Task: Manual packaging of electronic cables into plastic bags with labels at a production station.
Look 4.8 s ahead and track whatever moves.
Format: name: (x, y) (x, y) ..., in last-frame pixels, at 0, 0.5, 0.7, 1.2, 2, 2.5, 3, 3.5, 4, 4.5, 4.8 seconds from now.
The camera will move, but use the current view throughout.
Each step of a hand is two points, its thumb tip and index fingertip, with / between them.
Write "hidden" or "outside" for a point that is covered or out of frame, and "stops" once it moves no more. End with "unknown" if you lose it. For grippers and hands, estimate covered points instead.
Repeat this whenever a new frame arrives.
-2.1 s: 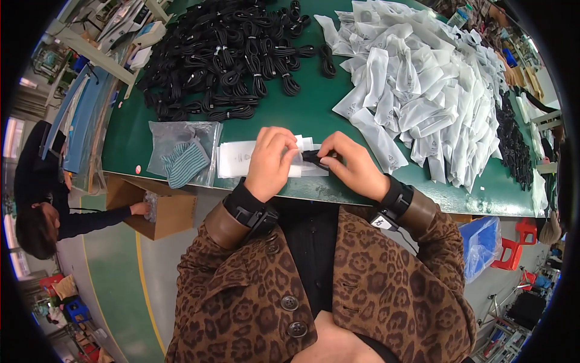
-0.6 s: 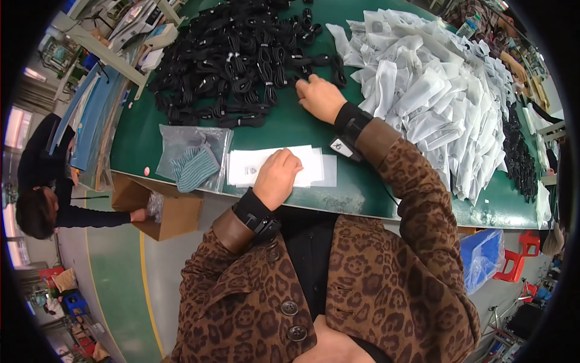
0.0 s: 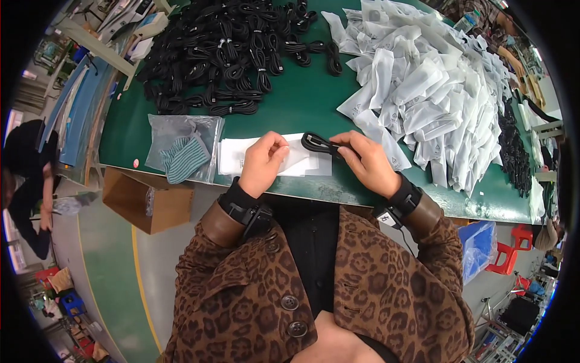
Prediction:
coiled black cable: (323, 145) (316, 169) (324, 149) (298, 142) hidden hidden hidden hidden hidden hidden hidden
coiled black cable: (333, 57) (333, 57) (333, 57) (333, 57) (342, 59) (320, 137) (323, 157) (299, 138) hidden hidden hidden
coiled black cable: (233, 109) (233, 109) (233, 109) (233, 109) (233, 109) (233, 109) (233, 109) (233, 109) (233, 109) (264, 107) (316, 128)
coiled black cable: hidden hidden hidden hidden hidden hidden hidden hidden (236, 94) (254, 96) (257, 97)
frosted plastic bag: (272, 153) (281, 158) (286, 151) (298, 136) hidden hidden hidden hidden hidden hidden hidden
frosted plastic bag: hidden hidden hidden hidden (261, 154) (273, 154) (287, 152) (299, 133) (375, 98) stops
left hand: (285, 150)/(282, 149) (294, 157)/(292, 155) (297, 152)/(295, 149) (292, 115)/(296, 109) (295, 156)/(291, 154) (287, 149)/(285, 147) (298, 155)/(297, 151) (290, 117)/(292, 119) (295, 162)/(292, 155) (291, 156)/(288, 155) (284, 150)/(282, 150)
right hand: (340, 149)/(335, 138) (330, 164)/(322, 155) (329, 153)/(325, 140) (318, 129)/(321, 117) (336, 63)/(338, 54) (336, 143)/(330, 127) (327, 160)/(322, 147) (320, 140)/(320, 129) (305, 77)/(295, 63) (280, 111)/(282, 102) (333, 141)/(334, 131)

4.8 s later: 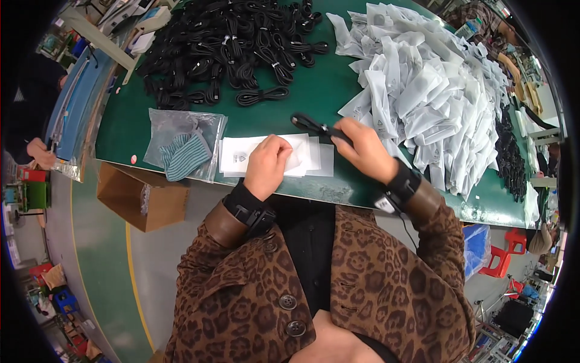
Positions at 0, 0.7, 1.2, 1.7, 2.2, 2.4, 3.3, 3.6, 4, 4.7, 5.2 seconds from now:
coiled black cable: (321, 129) (326, 155) (311, 134) hidden hidden hidden hidden hidden hidden hidden hidden
coiled black cable: (262, 95) (262, 95) (262, 95) (262, 95) (297, 100) (328, 130) (320, 147) (308, 137) hidden hidden hidden
coiled black cable: hidden hidden hidden (279, 65) (279, 65) (279, 65) (279, 65) (279, 65) (279, 65) (286, 99) (320, 108)
frosted plastic bag: (269, 152) (291, 152) (311, 128) hidden hidden hidden hidden hidden hidden hidden hidden
frosted plastic bag: hidden hidden hidden (262, 153) (262, 153) (268, 153) (302, 153) (309, 132) hidden hidden hidden
left hand: (287, 150)/(285, 149) (301, 151)/(299, 148) (308, 115)/(310, 108) (300, 162)/(297, 155) (299, 156)/(296, 156) (294, 154)/(293, 152) (303, 144)/(300, 140) (302, 107)/(305, 106) (300, 160)/(300, 153) (300, 155)/(296, 154) (297, 153)/(295, 151)
right hand: (336, 142)/(338, 132) (328, 164)/(325, 153) (323, 139)/(327, 127) (314, 88)/(307, 71) (308, 112)/(307, 101) (338, 142)/(335, 130) (328, 156)/(321, 137) (331, 121)/(333, 111) (347, 62)/(344, 45) (285, 100)/(283, 91) (320, 124)/(324, 108)

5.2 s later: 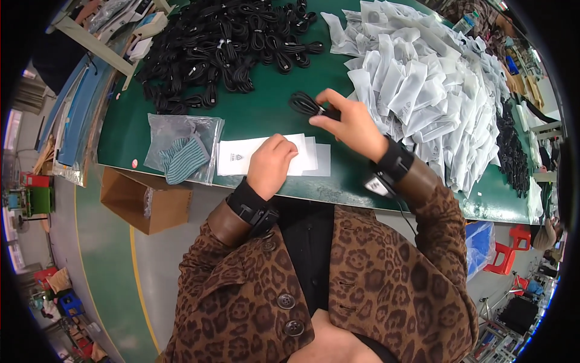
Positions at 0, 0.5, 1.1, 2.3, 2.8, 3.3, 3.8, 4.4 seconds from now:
teal striped cloth: (184, 159) (184, 159) (184, 159) (184, 159) (184, 159) (184, 159) (184, 159) (165, 142)
coiled black cable: (314, 108) (319, 158) (315, 158) (319, 126) (307, 130) (306, 131) (426, 87) hidden
frosted plastic bag: (257, 155) (262, 155) (265, 154) (292, 137) (300, 151) (299, 158) (429, 84) hidden
left hand: (293, 153)/(291, 152) (290, 150)/(290, 150) (289, 147)/(289, 147) (289, 114)/(296, 114) (288, 108)/(305, 108) (286, 111)/(302, 109) (256, 135)/(249, 125) (171, 146)/(165, 142)
right hand: (315, 124)/(319, 107) (326, 166)/(325, 149) (325, 167)/(326, 155) (325, 142)/(324, 119) (319, 136)/(314, 121) (314, 141)/(315, 133) (456, 65)/(458, 58) (294, 55)/(299, 46)

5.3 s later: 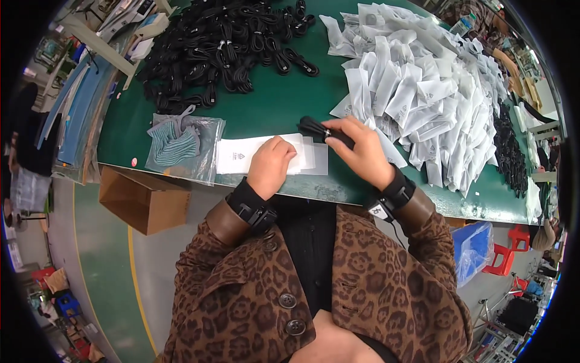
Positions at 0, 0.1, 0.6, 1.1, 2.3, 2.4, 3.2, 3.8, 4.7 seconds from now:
coiled black cable: (324, 132) (324, 139) (317, 147) (313, 155) hidden hidden hidden hidden hidden
coiled black cable: (303, 63) (303, 63) (303, 63) (303, 63) (303, 59) (304, 60) (320, 160) (292, 137) hidden
frosted plastic bag: (257, 154) (260, 154) (262, 153) (276, 140) (438, 90) stops
frosted plastic bag: hidden hidden hidden hidden (257, 151) (257, 151) (266, 139) (293, 130) (387, 63)
left hand: (293, 154)/(290, 149) (291, 153)/(287, 149) (288, 155)/(287, 154) (295, 154)/(294, 152) (289, 156)/(286, 154) (288, 155)/(285, 153) (290, 153)/(288, 150) (281, 110)/(287, 108) (290, 156)/(287, 154)
right hand: (330, 138)/(328, 121) (332, 148)/(328, 131) (331, 158)/(323, 143) (321, 159)/(315, 146) (306, 73)/(304, 63) (309, 73)/(308, 63) (332, 159)/(327, 157) (317, 136)/(311, 121) (285, 72)/(281, 60)

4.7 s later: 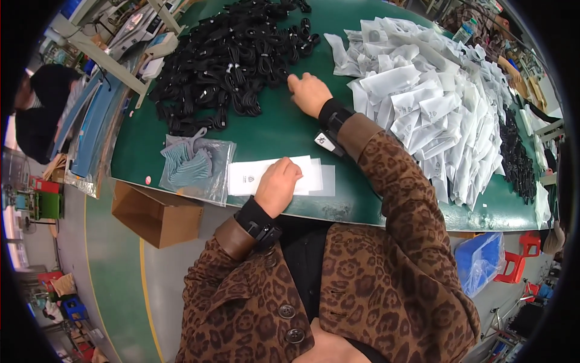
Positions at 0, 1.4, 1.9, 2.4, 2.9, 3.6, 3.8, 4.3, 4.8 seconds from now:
coiled black cable: (291, 83) (315, 156) (365, 122) hidden hidden hidden hidden hidden hidden
coiled black cable: hidden hidden hidden (250, 103) (290, 101) (319, 177) (326, 181) (319, 154) (311, 159)
frosted plastic bag: (266, 176) (301, 168) (370, 117) hidden hidden hidden hidden hidden hidden
frosted plastic bag: hidden hidden hidden (264, 177) (264, 177) (270, 174) (281, 163) (298, 163) (311, 165)
left hand: (298, 176)/(295, 175) (295, 156)/(294, 154) (299, 137)/(299, 129) (302, 183)/(300, 176) (304, 179)/(299, 176) (296, 171)/(293, 170) (304, 177)/(302, 175) (298, 156)/(295, 155) (296, 131)/(308, 130)
right hand: (291, 93)/(287, 80) (324, 171)/(321, 148) (408, 93)/(408, 86) (266, 104)/(253, 92) (295, 106)/(300, 99) (339, 183)/(333, 175) (332, 177)/(330, 171) (328, 165)/(321, 148) (321, 156)/(319, 148)

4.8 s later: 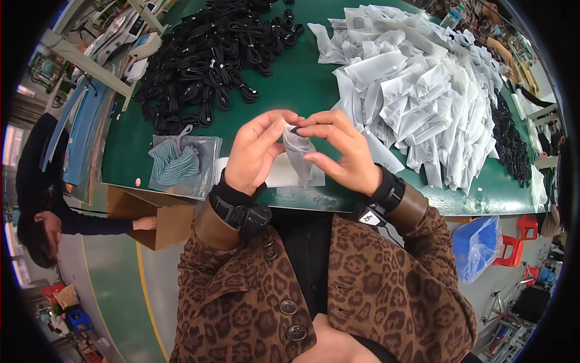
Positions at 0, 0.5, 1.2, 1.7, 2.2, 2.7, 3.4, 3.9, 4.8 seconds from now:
coiled black cable: (245, 89) (245, 89) (280, 101) (311, 157) (306, 169) (305, 162) (311, 160) (279, 149) (264, 69)
frosted plastic bag: hidden (253, 168) (253, 168) (256, 167) (259, 166) (253, 153) (301, 174) (275, 150) (264, 67)
left hand: (282, 120)/(294, 119) (290, 168)/(288, 157) (288, 167)/(285, 165) (282, 164)/(280, 163) (279, 163)/(279, 161) (276, 155)/(278, 154) (296, 157)/(294, 154) (271, 126)/(278, 121) (200, 174)/(190, 163)
right hand: (309, 145)/(307, 136) (378, 47)/(379, 31) (290, 104)/(295, 94) (324, 166)/(324, 154) (324, 178)/(317, 166) (322, 168)/(318, 159) (316, 157)/(310, 147) (294, 142)/(292, 141) (281, 32)/(282, 40)

